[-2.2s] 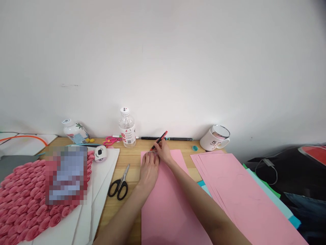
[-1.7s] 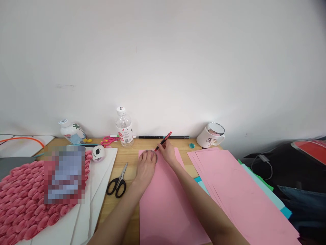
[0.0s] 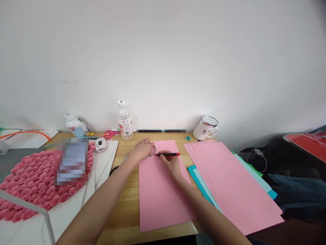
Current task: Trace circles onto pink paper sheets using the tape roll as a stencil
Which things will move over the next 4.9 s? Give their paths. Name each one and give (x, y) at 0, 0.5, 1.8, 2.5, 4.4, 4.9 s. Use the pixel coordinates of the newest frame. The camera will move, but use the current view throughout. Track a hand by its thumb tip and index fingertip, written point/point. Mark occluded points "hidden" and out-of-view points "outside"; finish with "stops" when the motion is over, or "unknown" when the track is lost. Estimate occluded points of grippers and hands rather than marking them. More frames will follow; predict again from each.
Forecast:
red and black pen: (168, 154) (167, 164) (150, 172) (144, 172) (131, 143) (135, 135)
right hand: (161, 156)/(159, 154) (161, 161)/(157, 158) (151, 174)/(142, 165) (145, 170)/(140, 163) (135, 148)/(129, 146) (138, 141)/(136, 139)

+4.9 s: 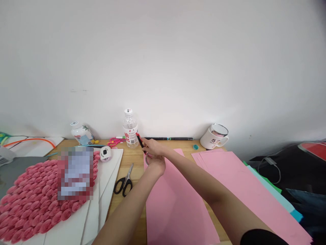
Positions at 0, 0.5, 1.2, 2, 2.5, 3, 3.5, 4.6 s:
red and black pen: (141, 143) (154, 138) (196, 161) (190, 201) (190, 199) (191, 149) (184, 142) (170, 139)
thin tape roll: (153, 159) (153, 159) (155, 157) (163, 153) (172, 157) stops
left hand: (157, 170)/(161, 157) (156, 170)/(161, 157) (150, 165)/(159, 164) (162, 160)/(164, 162) (170, 163)/(173, 167) (169, 165)/(174, 167) (171, 163)/(179, 158) (172, 163)/(178, 155)
right hand: (144, 149)/(142, 147) (154, 144)/(154, 141) (184, 158)/(183, 159) (181, 204)/(179, 188) (182, 198)/(179, 184) (185, 144)/(182, 143) (180, 140)/(178, 145) (168, 142)/(167, 139)

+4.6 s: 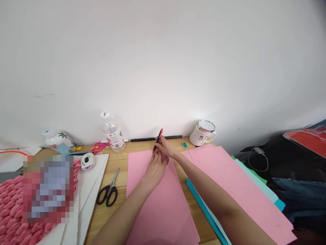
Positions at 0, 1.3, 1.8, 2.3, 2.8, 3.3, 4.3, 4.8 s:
red and black pen: (158, 140) (180, 153) (184, 159) (179, 173) (171, 183) (165, 182) (154, 142) (142, 153)
left hand: (161, 165)/(167, 156) (159, 163)/(168, 159) (162, 162)/(167, 160) (165, 162)/(166, 161) (162, 163)/(165, 160) (162, 163)/(164, 161) (165, 159)/(168, 158) (168, 159)/(165, 154)
right hand: (156, 144)/(155, 140) (177, 154)/(181, 152) (179, 162)/(181, 158) (174, 172)/(174, 171) (167, 181)/(162, 180) (165, 182)/(155, 174) (151, 146)/(152, 144) (145, 161)/(145, 158)

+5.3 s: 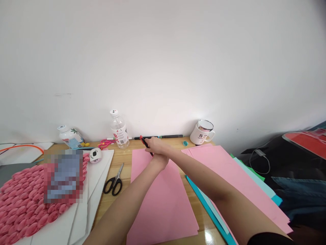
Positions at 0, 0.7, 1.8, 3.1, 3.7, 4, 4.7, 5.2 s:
red and black pen: (146, 144) (160, 136) (185, 198) (196, 204) (192, 158) (175, 152) (165, 152) (169, 149)
thin tape roll: hidden hidden (163, 154) (168, 174) stops
right hand: (148, 150)/(148, 147) (157, 138)/(161, 137) (174, 205)/(171, 190) (190, 196)/(180, 193) (185, 157)/(184, 157) (170, 153)/(173, 150) (163, 156)/(162, 148) (167, 153)/(166, 147)

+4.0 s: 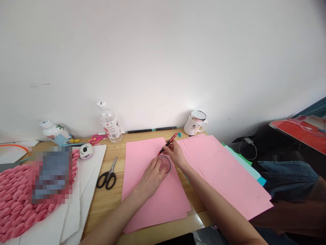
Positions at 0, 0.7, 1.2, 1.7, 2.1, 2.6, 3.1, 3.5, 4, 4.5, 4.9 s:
red and black pen: (168, 144) (158, 144) (162, 141) (177, 148) (194, 159) (188, 171) (187, 179) (175, 199) (172, 194) (184, 192) (175, 193)
left hand: (166, 172)/(167, 170) (163, 173)/(171, 164) (165, 172)/(168, 170) (166, 171)/(169, 170) (166, 171)/(168, 169) (165, 170)/(167, 172) unknown
right hand: (163, 145)/(166, 142) (156, 148)/(155, 141) (160, 145)/(159, 140) (173, 150)/(176, 145) (184, 157)/(188, 160) (182, 167)/(177, 169) (180, 174)/(175, 174) (170, 193)/(166, 188) (168, 192)/(161, 186) (178, 190)/(173, 184) (169, 190)/(164, 184)

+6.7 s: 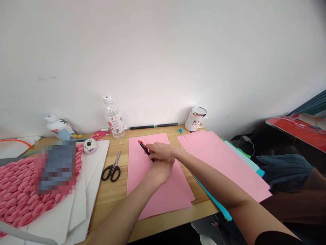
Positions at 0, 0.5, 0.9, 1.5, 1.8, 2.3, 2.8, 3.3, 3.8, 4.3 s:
red and black pen: (146, 150) (157, 138) (171, 136) (189, 186) (182, 198) (180, 197) (183, 189) (172, 143) (157, 145) (155, 141)
thin tape roll: (164, 159) (164, 159) (165, 158) (165, 159) (157, 149) (140, 162) (145, 164) (145, 162) stops
left hand: (167, 165)/(172, 162) (164, 166)/(170, 163) (163, 166)/(171, 165) (163, 167)/(166, 168) (151, 157)/(153, 159) (135, 171)/(140, 174) (139, 175)/(145, 176) (142, 176)/(148, 172) (142, 176)/(147, 171) (144, 167)/(150, 159)
right hand: (151, 157)/(149, 156) (157, 141)/(157, 140) (168, 140)/(170, 138) (181, 182)/(180, 178) (177, 206)/(177, 194) (174, 204)/(174, 190) (180, 192)/(176, 183) (162, 140)/(158, 145) (150, 141)/(150, 145) (150, 140)/(149, 145)

